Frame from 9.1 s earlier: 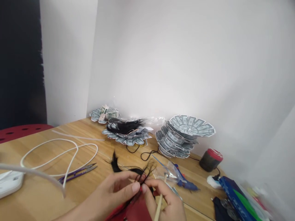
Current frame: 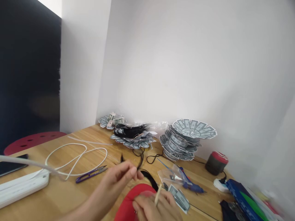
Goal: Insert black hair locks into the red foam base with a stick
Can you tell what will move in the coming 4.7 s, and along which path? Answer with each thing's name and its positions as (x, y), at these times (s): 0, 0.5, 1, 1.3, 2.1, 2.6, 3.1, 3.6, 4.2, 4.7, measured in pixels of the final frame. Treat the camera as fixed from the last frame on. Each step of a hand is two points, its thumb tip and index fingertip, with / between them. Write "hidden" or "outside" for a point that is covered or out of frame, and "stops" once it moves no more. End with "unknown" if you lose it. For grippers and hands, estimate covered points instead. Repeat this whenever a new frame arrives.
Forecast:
thin wooden stick: hidden hidden hidden (190, 213) (209, 200) (180, 205) (155, 212) (167, 209) (194, 215) (151, 210)
thin black hair lock: (138, 168) (139, 193) (140, 193) (138, 185) (104, 142) (113, 156) (139, 197) (138, 196) (121, 158) (128, 187)
left hand: (140, 166)/(137, 179) (146, 188)/(135, 208) (148, 188)/(134, 204) (142, 183)/(126, 198) (105, 137)/(105, 139) (120, 141)/(119, 150) (146, 191)/(136, 212) (147, 194)/(126, 205) (128, 148)/(124, 158) (143, 170)/(138, 183)

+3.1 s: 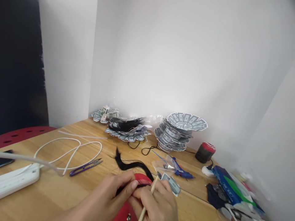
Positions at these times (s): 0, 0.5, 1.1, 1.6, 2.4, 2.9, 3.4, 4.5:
thin wooden stick: (148, 198) (160, 195) (184, 198) (145, 197) (168, 199) (156, 197) stops
thin black hair lock: (134, 186) (133, 185) (115, 151) (123, 178) (135, 179) (136, 179) (135, 185) (116, 173)
left hand: (141, 181)/(131, 199) (141, 183)/(121, 194) (122, 141)/(119, 150) (137, 161)/(132, 173) (141, 173)/(126, 191) (140, 173)/(127, 187) (138, 183)/(128, 197) (128, 155)/(122, 170)
right hand: (134, 187)/(135, 199) (139, 185)/(142, 191) (162, 164)/(164, 175) (125, 194)/(124, 195) (151, 167)/(153, 172) (142, 182)/(145, 164) (145, 182)/(143, 189) (141, 176)/(139, 173)

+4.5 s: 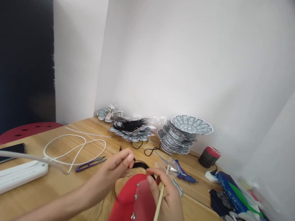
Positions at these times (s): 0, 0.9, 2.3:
thin wooden stick: (161, 196) (163, 208) outside
thin black hair lock: (124, 172) (144, 182) (114, 212)
left hand: (136, 154)/(128, 169) (139, 183)/(142, 194) (109, 203)/outside
right hand: (146, 177)/(143, 173) (145, 181)/(143, 188) outside

